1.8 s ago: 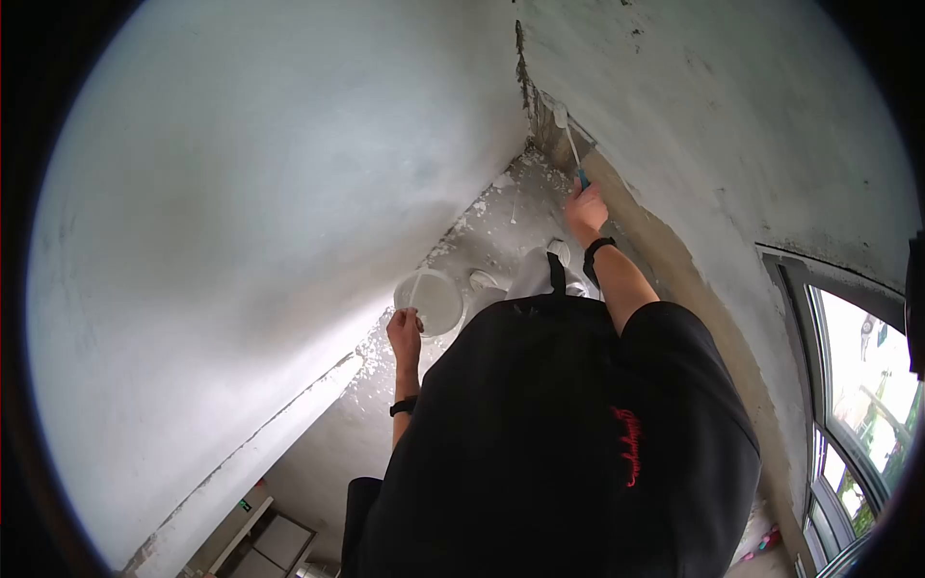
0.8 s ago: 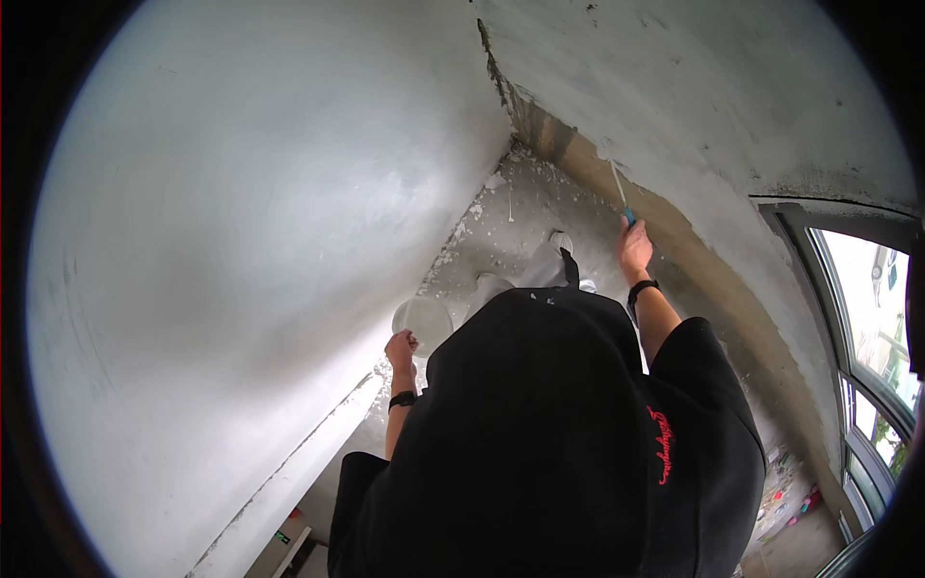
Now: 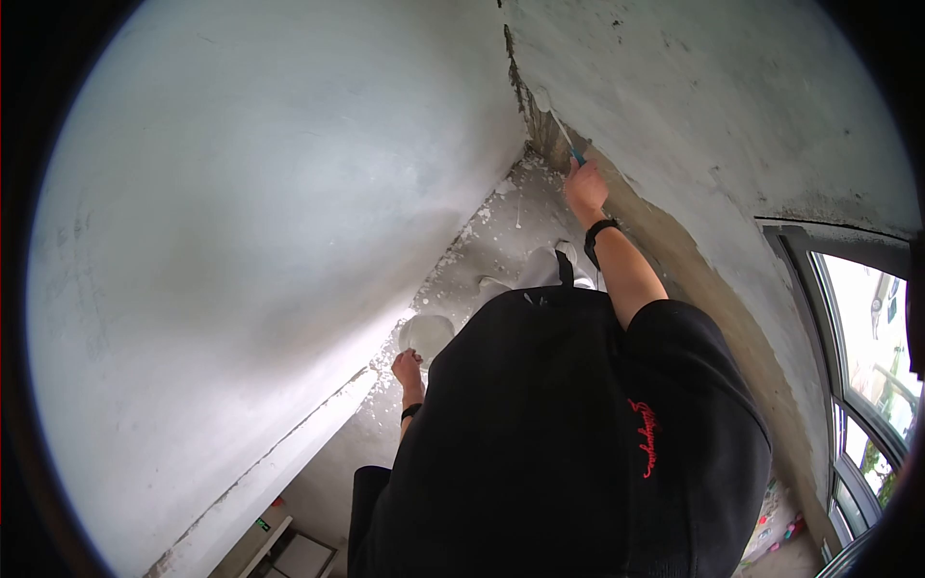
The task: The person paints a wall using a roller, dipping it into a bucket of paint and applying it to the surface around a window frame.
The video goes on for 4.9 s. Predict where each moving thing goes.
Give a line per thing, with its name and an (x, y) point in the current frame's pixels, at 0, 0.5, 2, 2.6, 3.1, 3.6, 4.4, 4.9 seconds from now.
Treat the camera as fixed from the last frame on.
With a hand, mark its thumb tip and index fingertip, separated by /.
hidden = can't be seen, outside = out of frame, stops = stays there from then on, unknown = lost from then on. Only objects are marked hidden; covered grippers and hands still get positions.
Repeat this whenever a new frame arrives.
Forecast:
small paint roller with blue handle: (558, 126) (639, 206) (592, 164) (662, 236) (710, 299) (736, 335) (698, 285) (679, 295)
small white paint bucket: (426, 341) (424, 344) (457, 397) (434, 363) (434, 315) (458, 283) (435, 290) (428, 290)
left hand: (412, 349)/(415, 352) (412, 352)/(415, 354) (445, 417)/(452, 418) (417, 377)/(422, 384) (411, 318)/(414, 327) (433, 282)/(433, 290) (415, 287)/(416, 294) (404, 291)/(405, 298)
right hand: (572, 160)/(586, 168) (645, 243)/(654, 254) (604, 200)/(615, 211) (663, 271)/(671, 284) (695, 333)/(694, 347) (718, 345)/(706, 355) (660, 288)/(657, 302) (663, 333)/(664, 344)

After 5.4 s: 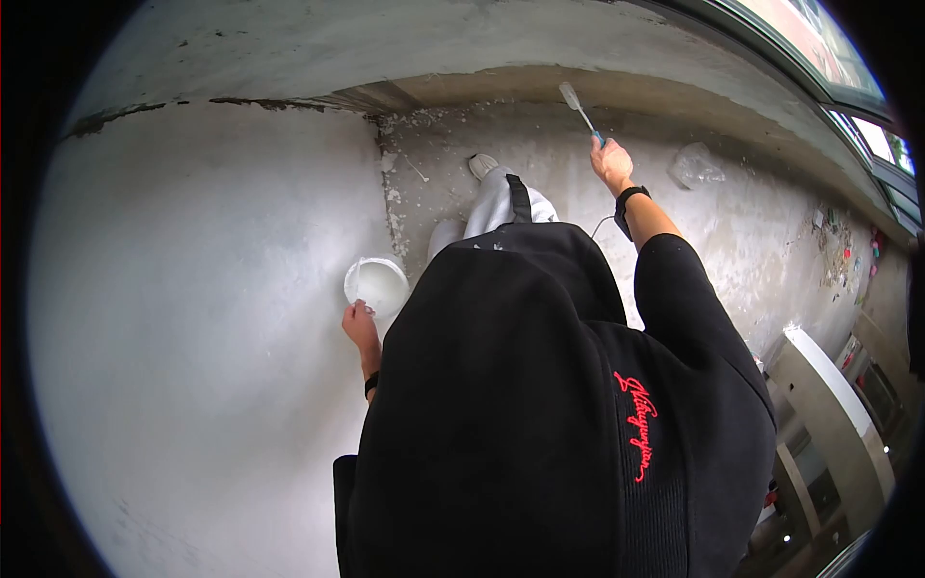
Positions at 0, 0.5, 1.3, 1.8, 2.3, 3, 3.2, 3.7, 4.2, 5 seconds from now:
small paint roller with blue handle: (582, 113) (500, 106) (478, 86) (571, 98) (627, 110) (572, 99) (580, 105) (494, 113) (99, 182) hidden
small white paint bucket: (376, 288) (383, 290) (392, 300) (388, 282) (385, 258) (377, 263) (370, 267) (343, 261) (333, 298) (354, 318)
left hand: (360, 300)/(366, 305) (368, 307)/(375, 310) (377, 315)/(386, 320) (372, 297)/(379, 301) (365, 268)/(371, 275) (359, 268)/(366, 275) (353, 266)/(359, 272) (326, 261)/(336, 266) (322, 294)/(333, 298) (342, 314)/(350, 318)
right hand: (594, 137)/(607, 147) (540, 125)/(553, 119) (513, 109)/(522, 110) (588, 137)/(599, 144) (623, 142)/(623, 159) (557, 122)/(545, 138) (579, 142)/(572, 163) (521, 180)/(518, 207) (197, 236)/(244, 232) unknown

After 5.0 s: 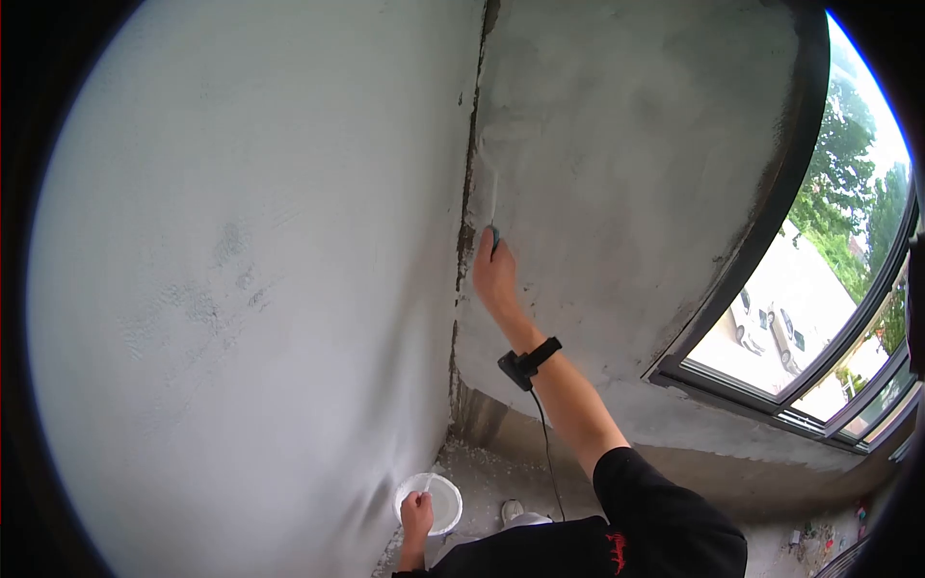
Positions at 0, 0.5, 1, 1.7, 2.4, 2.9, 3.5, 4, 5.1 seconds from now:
small paint roller with blue handle: (496, 176) (605, 241) (686, 301) (750, 196) (619, 389) (637, 366) (671, 231) (619, 339) (546, 432)
small white paint bucket: (429, 504) (439, 495) (447, 486) (444, 488) (446, 484) (458, 482) (496, 463) (481, 449) (486, 424)

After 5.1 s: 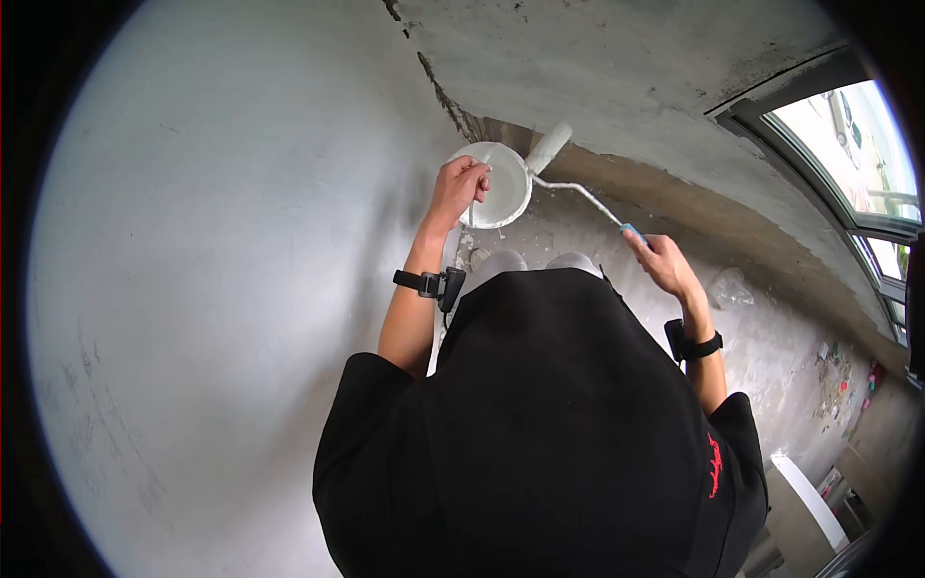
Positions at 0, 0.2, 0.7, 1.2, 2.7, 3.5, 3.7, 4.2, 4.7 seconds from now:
small paint roller with blue handle: (575, 186) (533, 208) (519, 210) (533, 206) (562, 198) (653, 137) (659, 119) (732, 65) (720, 69)
left hand: (486, 166)/(487, 178) (488, 165)/(489, 176) (504, 167)/(504, 175) (499, 169)/(498, 177) (484, 144)/(481, 152) (476, 156)/(472, 163) (476, 160)/(471, 167) (474, 157)/(470, 163) (483, 162)/(479, 168)
right hand: (628, 232)/(645, 258) (590, 236)/(610, 252) (545, 223)/(568, 229) (576, 231)/(605, 243) (602, 242)/(615, 266) (638, 212)/(633, 220) (635, 187)/(631, 195) (699, 141)/(690, 157) (688, 145)/(677, 160)

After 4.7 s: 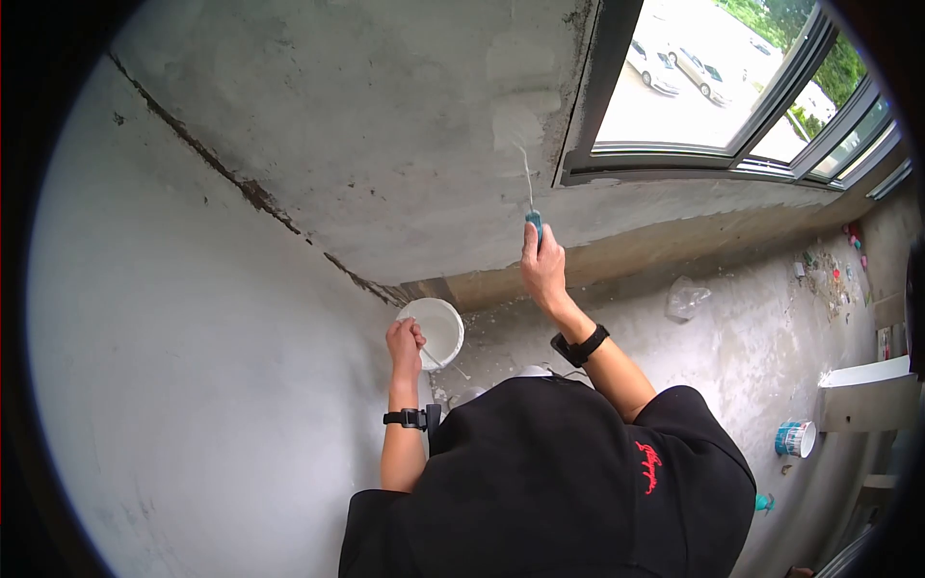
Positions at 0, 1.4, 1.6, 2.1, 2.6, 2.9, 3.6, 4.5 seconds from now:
small paint roller with blue handle: (523, 153) (535, 44) (520, 114) (520, 250) (522, 240) (525, 194) (493, 55) (528, 227)
left hand: (411, 318)/(410, 325) (422, 325)/(423, 330) (422, 326)/(423, 330) (424, 324)/(425, 330) (427, 325)/(427, 328) (426, 324)/(427, 330) (432, 328)/(431, 332) (426, 333)/(425, 338)
right hand: (530, 226)/(533, 241) (539, 111)/(544, 138) (527, 184)/(531, 202) (525, 291)/(528, 303) (527, 286)/(529, 301) (526, 248)/(529, 259) (497, 142)/(508, 159) (532, 277)/(534, 291)

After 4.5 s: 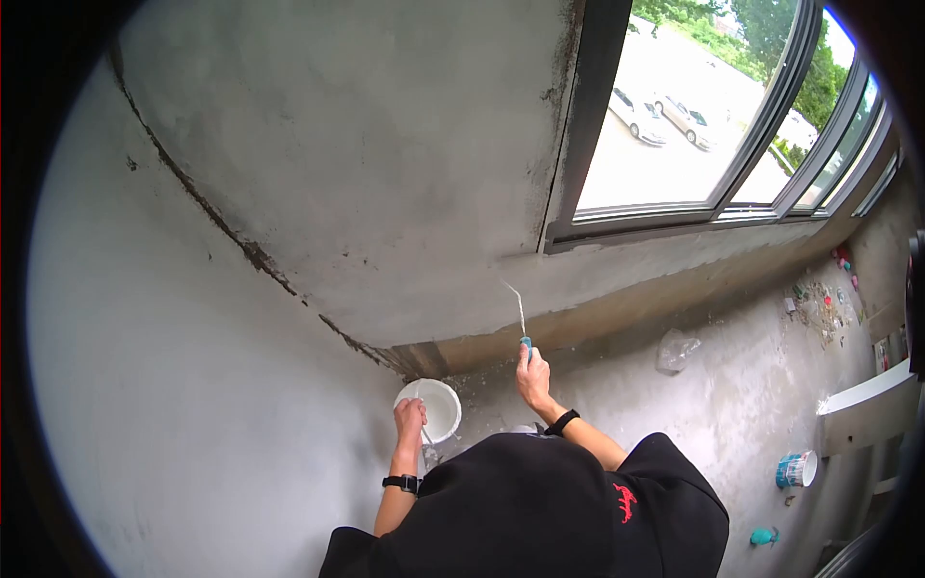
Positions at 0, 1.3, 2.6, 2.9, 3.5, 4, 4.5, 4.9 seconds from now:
small paint roller with blue handle: (519, 296) (544, 267) hidden (518, 179) (520, 295) (533, 210) (517, 273) (530, 232)
right hand: (523, 346)/(526, 358) (552, 320)/(558, 331) (534, 89)/(538, 114) (514, 234)/(518, 246) (526, 342)/(530, 355) (523, 274)/(522, 288) (519, 326)/(520, 339) (525, 290)/(526, 304)

